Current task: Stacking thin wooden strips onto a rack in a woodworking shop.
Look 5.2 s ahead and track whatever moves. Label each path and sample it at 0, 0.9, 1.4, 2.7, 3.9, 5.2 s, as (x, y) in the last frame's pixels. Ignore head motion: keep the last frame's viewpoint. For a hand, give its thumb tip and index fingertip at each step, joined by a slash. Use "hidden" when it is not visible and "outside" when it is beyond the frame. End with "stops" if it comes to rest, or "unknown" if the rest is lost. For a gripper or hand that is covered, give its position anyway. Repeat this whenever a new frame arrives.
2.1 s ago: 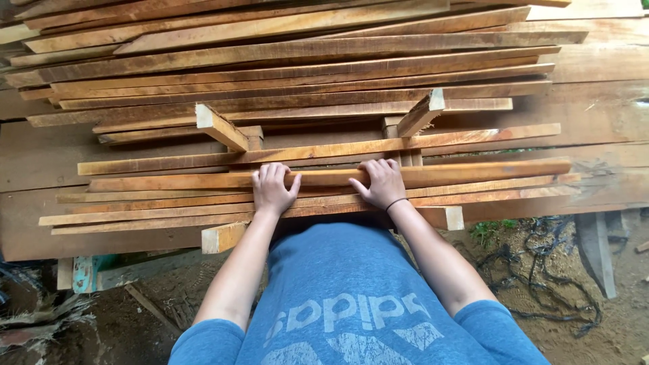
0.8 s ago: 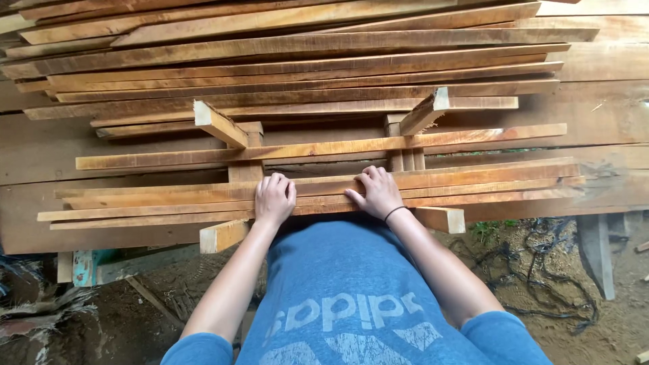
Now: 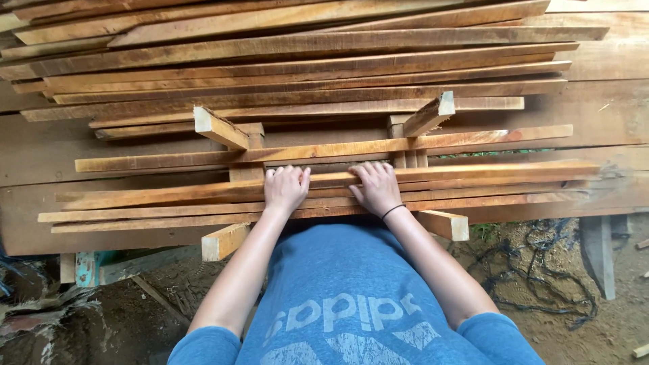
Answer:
long wooden strip with a dark and white mark: (326, 150) (326, 150) (326, 150) (326, 150) (321, 164) (320, 188)
left hand: (308, 171)/(298, 181) (312, 194)/(304, 184) (314, 194)/(306, 186) (308, 176)/(302, 166) (304, 170)/(289, 160) (296, 178)/(291, 180)
right hand: (352, 188)/(353, 170) (347, 193)/(349, 180) (344, 184)/(355, 172) (343, 177)/(348, 167) (341, 170)/(353, 154) (339, 191)/(355, 182)

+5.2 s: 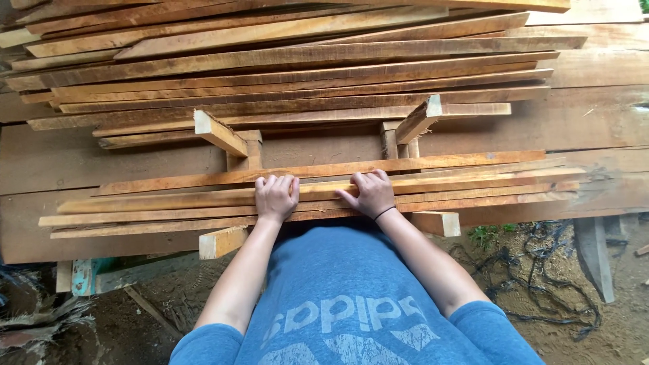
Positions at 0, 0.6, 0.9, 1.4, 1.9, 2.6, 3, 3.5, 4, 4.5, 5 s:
left hand: (296, 180)/(292, 182) (299, 181)/(294, 187) (299, 182)/(291, 194) (297, 173)/(291, 185) (298, 170)/(292, 158) (302, 175)/(292, 179) (296, 170)/(290, 180) (293, 169)/(289, 178) (295, 172)/(291, 174) (298, 179)/(297, 176) (301, 178)/(298, 170)
right hand: (338, 191)/(354, 183) (338, 192)/(349, 183) (341, 193)/(351, 189) (349, 177)/(358, 181) (354, 168)/(363, 159) (347, 175)/(358, 171) (343, 181)/(356, 172) (342, 182)/(356, 170) (341, 183)/(351, 165) (346, 185)/(351, 171) (346, 181)/(350, 170)

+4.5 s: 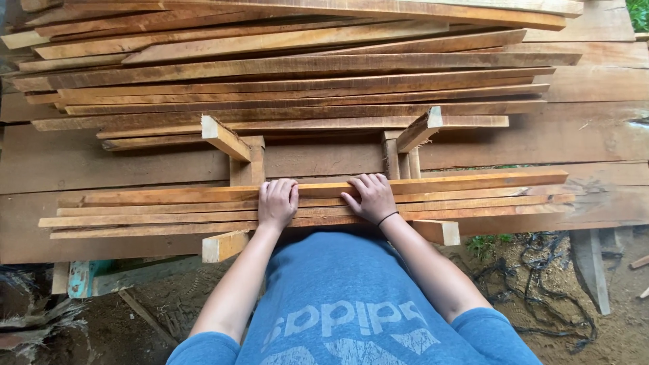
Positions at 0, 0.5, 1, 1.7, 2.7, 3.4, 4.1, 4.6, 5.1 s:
long reddish wooden strip with a tapered end: (322, 190) (319, 189) (316, 194) (316, 194) (316, 153) (318, 142) (319, 147) stops
long wooden strip with a dark and white mark: (318, 203) (318, 203) (318, 203) (312, 202) (314, 162) (314, 152) (317, 157) stops
long pale wooden strip: (308, 212) (308, 212) (308, 212) (303, 211) (304, 171) (305, 161) (309, 165) stops
long thin orange wooden strip: (313, 221) (313, 221) (313, 221) (308, 220) (309, 181) (310, 177) (316, 184) (328, 196) (318, 200)
left hand: (297, 187)/(296, 184) (299, 186)/(297, 179) (313, 202)/(297, 187) (309, 195)/(295, 189) (290, 193)/(297, 156) (299, 193)/(286, 154) (296, 192)/(296, 178) (296, 209)/(295, 197) (295, 202)/(291, 202)
right hand: (344, 194)/(349, 180) (345, 191)/(348, 179) (342, 198)/(349, 184) (338, 201)/(348, 184) (352, 189)/(341, 150) (348, 189)/(346, 151) (357, 187)/(358, 172) (363, 202)/(366, 189) (352, 212)/(354, 194)

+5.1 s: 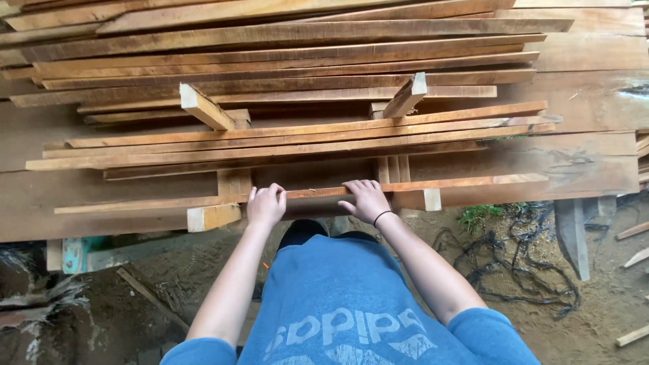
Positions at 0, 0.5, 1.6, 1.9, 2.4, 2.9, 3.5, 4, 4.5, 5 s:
long pale wooden strip: (292, 150) (292, 150) (292, 150) (292, 150) (292, 150) (292, 150) (292, 150) (292, 150) (281, 168) (295, 183)
long thin orange wooden strip: (306, 193) (303, 200) (297, 210) stops
shorter reddish wooden strip: (296, 160) (296, 160) (296, 160) (296, 160) (293, 187) (296, 184) (297, 196) (299, 199) stops
left hand: (283, 195)/(280, 194) (286, 196)/(282, 199) (275, 176)/(274, 174) (282, 198)/(275, 178) (281, 204)/(274, 189) (283, 187)/(272, 182) (282, 194)/(278, 194) (283, 191)/(278, 199) (275, 179)/(270, 160) (284, 190)/(280, 181)
right hand: (342, 203)/(343, 184) (338, 196)/(352, 193) (341, 181)/(346, 169) (339, 195)/(346, 170) (338, 197)/(347, 177) (344, 184)/(352, 171) (340, 196)/(349, 185) (339, 198)/(348, 189) (346, 173)/(351, 150) (353, 179)/(354, 168)

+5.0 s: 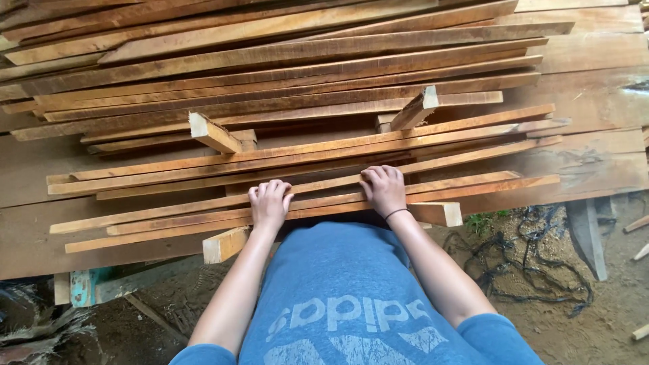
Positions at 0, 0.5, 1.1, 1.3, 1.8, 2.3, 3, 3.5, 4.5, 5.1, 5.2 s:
long pale wooden strip: (307, 187) (306, 194) (302, 194) (302, 194) (299, 196) (302, 196) stops
shorter yellowish wooden strip: (309, 169) (309, 169) (309, 169) (309, 169) (309, 169) (309, 169) (309, 169) (308, 181) (308, 182) (307, 189) (306, 189)
right hand: (360, 183)/(362, 172) (349, 184)/(358, 184) (345, 191)/(353, 177) (344, 196)/(352, 176) (341, 191)/(348, 186) (347, 191)/(354, 183) (345, 187)/(351, 169) (350, 179)/(360, 166) (346, 182)/(355, 172) (345, 190)/(349, 178) (345, 189)/(349, 178)

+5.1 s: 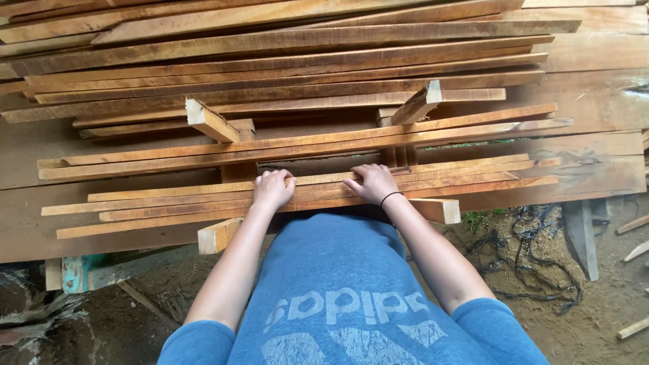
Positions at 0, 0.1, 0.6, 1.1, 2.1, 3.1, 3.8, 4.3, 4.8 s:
long wooden strip with a dark and white mark: (305, 150) (305, 150) (307, 151) (309, 152) (317, 178) (319, 200) stops
left hand: (293, 181)/(290, 180) (293, 182)/(289, 180) (289, 167)/(287, 150) (287, 162)/(287, 145) (295, 189)/(295, 174) (290, 211)/(293, 200) (296, 216)/(298, 196) (293, 216)/(296, 204) (299, 177)/(290, 179)
right hand: (347, 181)/(352, 170) (348, 180)/(351, 169) (352, 159)/(356, 142) (362, 149)/(360, 138) (366, 182)/(364, 164) (364, 203)/(360, 193) (375, 210)/(371, 188) (364, 210)/(359, 199) (355, 170)/(364, 165)

